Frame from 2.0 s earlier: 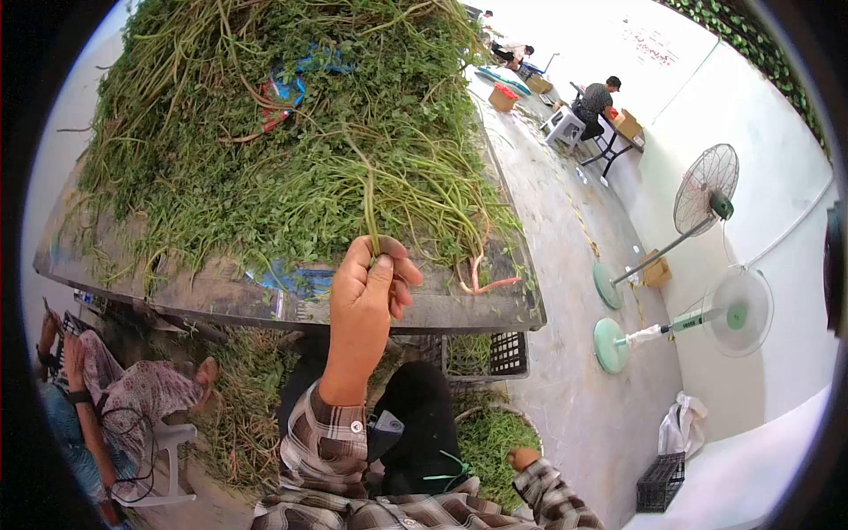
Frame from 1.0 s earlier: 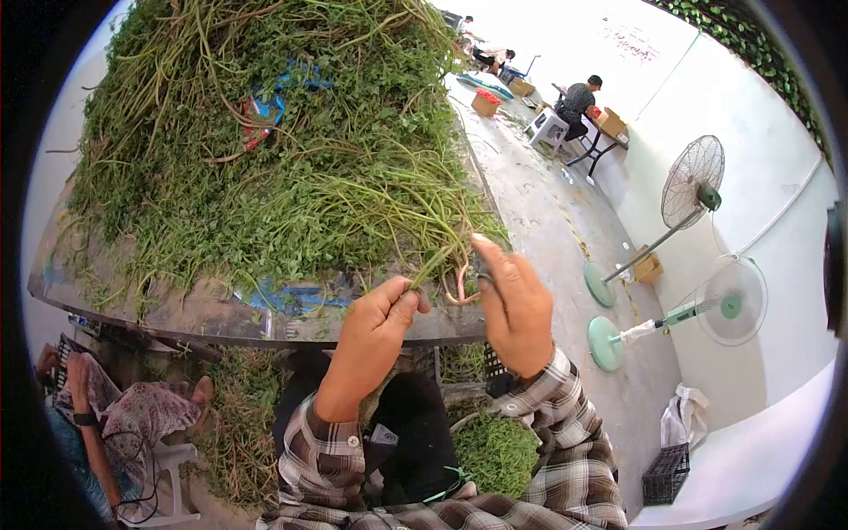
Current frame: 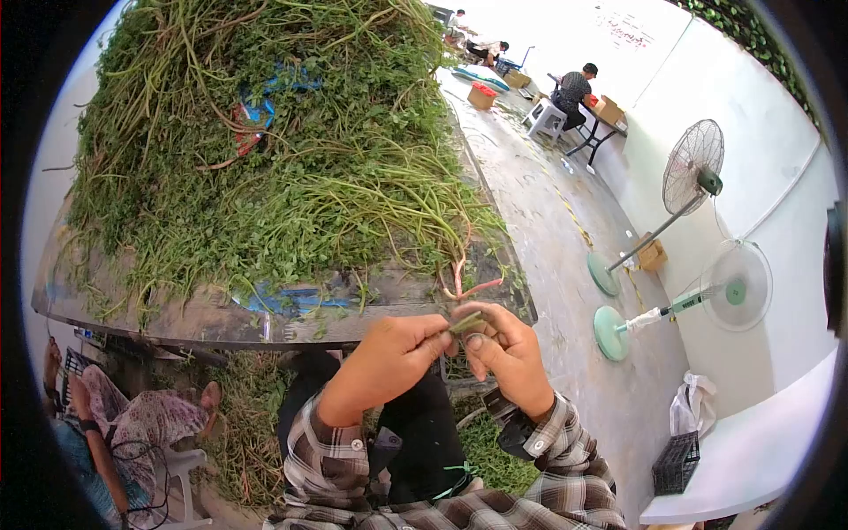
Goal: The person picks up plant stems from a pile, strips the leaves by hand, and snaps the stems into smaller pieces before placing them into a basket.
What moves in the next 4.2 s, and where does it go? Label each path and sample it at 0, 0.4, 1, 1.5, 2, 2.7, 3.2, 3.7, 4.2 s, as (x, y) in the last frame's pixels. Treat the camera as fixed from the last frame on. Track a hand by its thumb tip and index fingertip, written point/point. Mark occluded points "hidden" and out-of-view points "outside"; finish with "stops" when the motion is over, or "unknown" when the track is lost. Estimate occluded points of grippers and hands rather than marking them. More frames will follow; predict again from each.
thin green plant stem: (464, 323) (544, 311) hidden hidden hidden hidden hidden hidden hidden
long branching green stem: hidden hidden hidden hidden (458, 171) (445, 78) (464, 142) (394, 287) (362, 290)
left hand: (447, 336)/(444, 344) (449, 327)/(449, 335) (405, 296)/(397, 257) (402, 294)/(396, 263) (404, 298)/(396, 269) (392, 294)/(383, 267) (399, 298)/(397, 266) (352, 268)/(378, 262) (361, 284)/(371, 306)
right hand: (473, 335)/(459, 316) (585, 308)/(577, 307) (556, 305)/(551, 300) (493, 182)/(483, 177) (466, 178)/(465, 180) (472, 95)/(463, 92) (534, 114)/(524, 105) (422, 295)/(410, 280) (412, 296)/(402, 254)

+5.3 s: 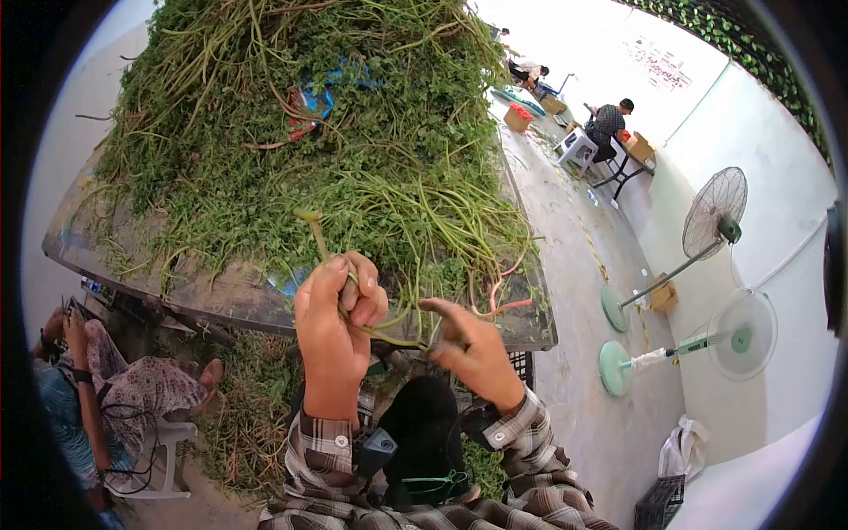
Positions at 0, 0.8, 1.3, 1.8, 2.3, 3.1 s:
long branching green stem: (355, 307) (347, 285) (326, 305) (323, 306) (315, 306) (341, 303)
left hand: (333, 255)/(339, 302) (326, 251)/(356, 275) (283, 259)/(315, 284) (278, 258)/(312, 282) (268, 258)/(299, 283) (311, 252)/(341, 290)
right hand: (431, 350)/(429, 306) (407, 330)/(414, 292) (426, 348)/(427, 326) (379, 349)/(384, 320) (400, 338)/(400, 336) (425, 322)/(416, 293)

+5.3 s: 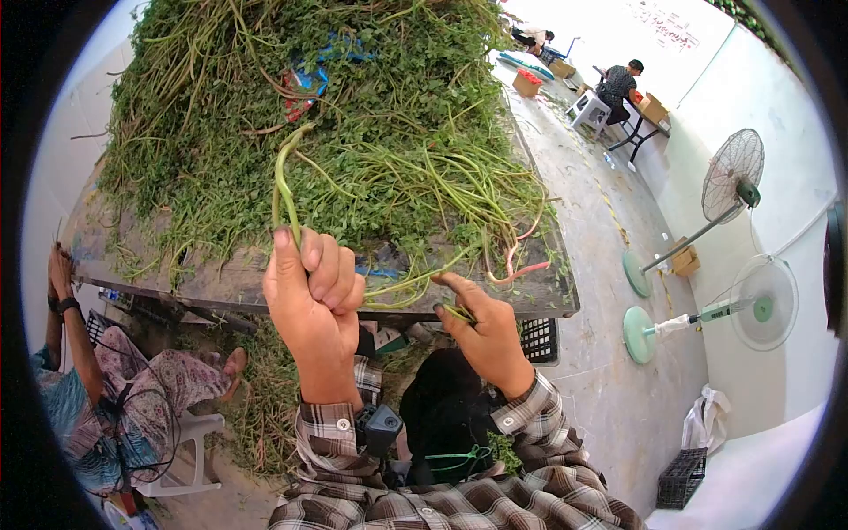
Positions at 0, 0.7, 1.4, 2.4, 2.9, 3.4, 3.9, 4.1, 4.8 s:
long branching green stem: (325, 281) (326, 286) (300, 288) (315, 292) (334, 294) (289, 300) (289, 299) (289, 300) (248, 310)
right hand: (442, 317)/(442, 280) (432, 298)/(427, 279) (493, 266)/(483, 267) (455, 300)/(455, 284) (464, 287)/(454, 292) (475, 298)/(464, 305) (464, 301)/(451, 292) (424, 334)/(432, 287) (560, 332)/(557, 332)

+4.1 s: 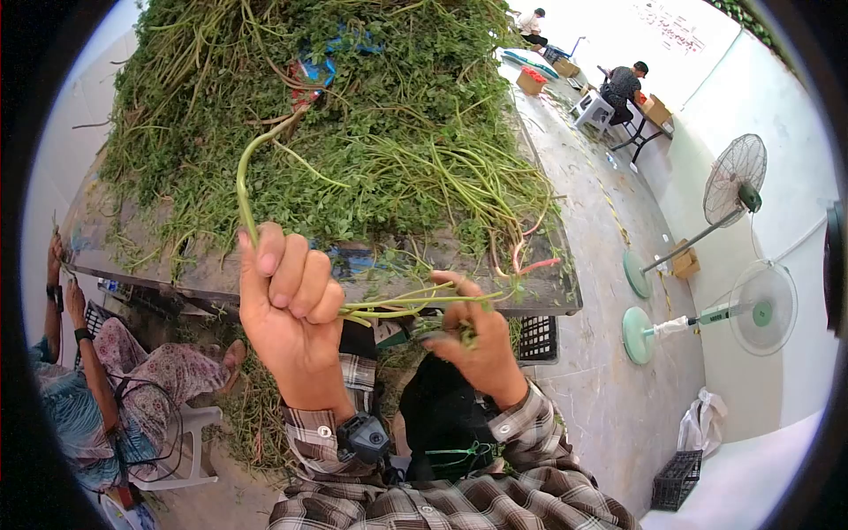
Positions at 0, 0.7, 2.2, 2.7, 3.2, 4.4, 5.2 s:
long branching green stem: (298, 291) (255, 301) (549, 352) (550, 327) (549, 320) (578, 366) (579, 362)
left hand: (244, 235)/(264, 271) (190, 260)/(213, 295) (573, 357)/(561, 355) (565, 330)/(552, 357) (565, 320)/(552, 343) (583, 379)/(562, 375) (562, 381)/(550, 375)
right hand: (432, 328)/(441, 280) (564, 329)/(560, 329) (532, 370)/(529, 357) (564, 367)/(564, 366) (569, 406)/(566, 400) (597, 309)/(591, 317) (579, 367)/(566, 361)

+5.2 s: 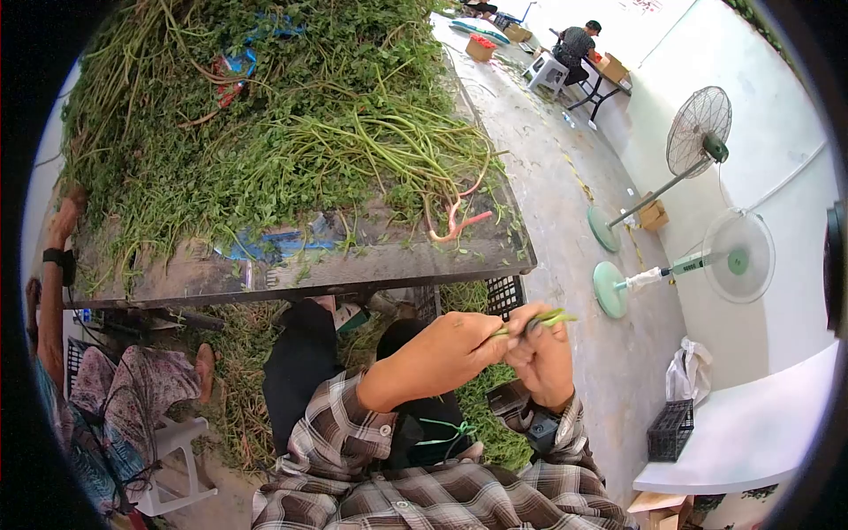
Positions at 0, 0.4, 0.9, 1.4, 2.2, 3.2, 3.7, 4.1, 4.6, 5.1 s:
long branching green stem: (527, 325) (608, 300) hidden hidden hidden hidden hidden hidden hidden hidden
forked stem with pink base: (453, 221) (453, 221) (453, 221) (453, 221) (449, 221) (398, 239) (381, 237) (419, 225) (442, 234) (442, 234)
curved leafy stem with pink tip: hidden hidden hidden hidden hidden (352, 167) (307, 179) (312, 171) (350, 169) (389, 54)
left hand: (509, 348)/(497, 341) (492, 315)/(492, 293) (475, 281)/(472, 274) (367, 220)/(369, 198) (399, 234)/(410, 222) (380, 221)/(394, 216) (340, 213)/(364, 230) (332, 218)/(356, 239) (370, 226)/(386, 253) (350, 227)/(352, 196)
right hand: (526, 331)/(512, 325) (636, 296)/(625, 298) (526, 285)/(523, 287) (554, 238)/(541, 235) (450, 192)/(451, 190) (412, 260)/(395, 231) (417, 214)/(407, 205) (446, 202)/(420, 186) (428, 140)/(417, 153) (392, 31)/(384, 40)

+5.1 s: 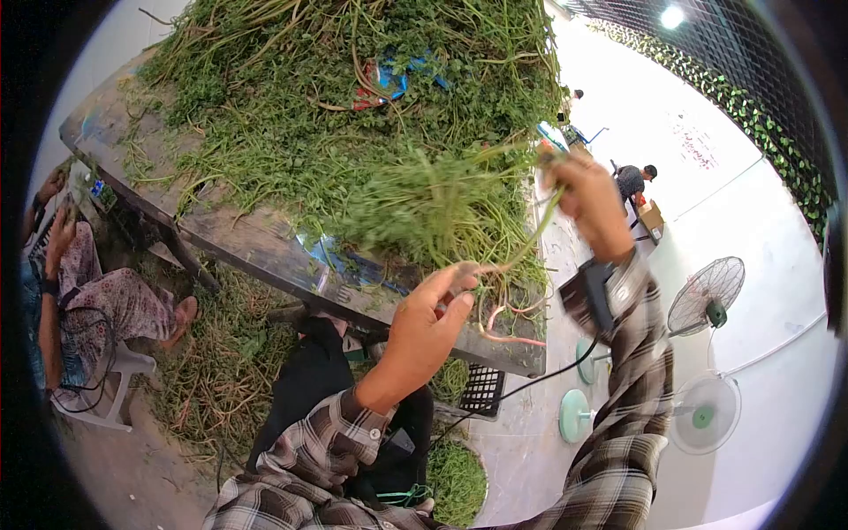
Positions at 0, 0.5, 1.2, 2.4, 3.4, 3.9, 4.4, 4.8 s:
curved leafy stem with pink tip: (546, 179) (585, 114) (618, 84) (563, 469) (537, 470) (578, 483) (595, 500) (511, 510)
left hand: (468, 296)/(474, 272) (460, 295)/(462, 265) (449, 290)/(454, 265) (225, 504)/(215, 473) (177, 476)/(169, 447) (192, 462)/(186, 435) (196, 470)/(191, 444) (198, 456)/(195, 431)
right hand: (557, 163)/(548, 166) (597, 105)/(586, 95) (628, 112)/(611, 95) (567, 495)/(562, 484) (550, 503)/(543, 490) (589, 527)/(584, 506) outside/(586, 514) outside/(485, 524)

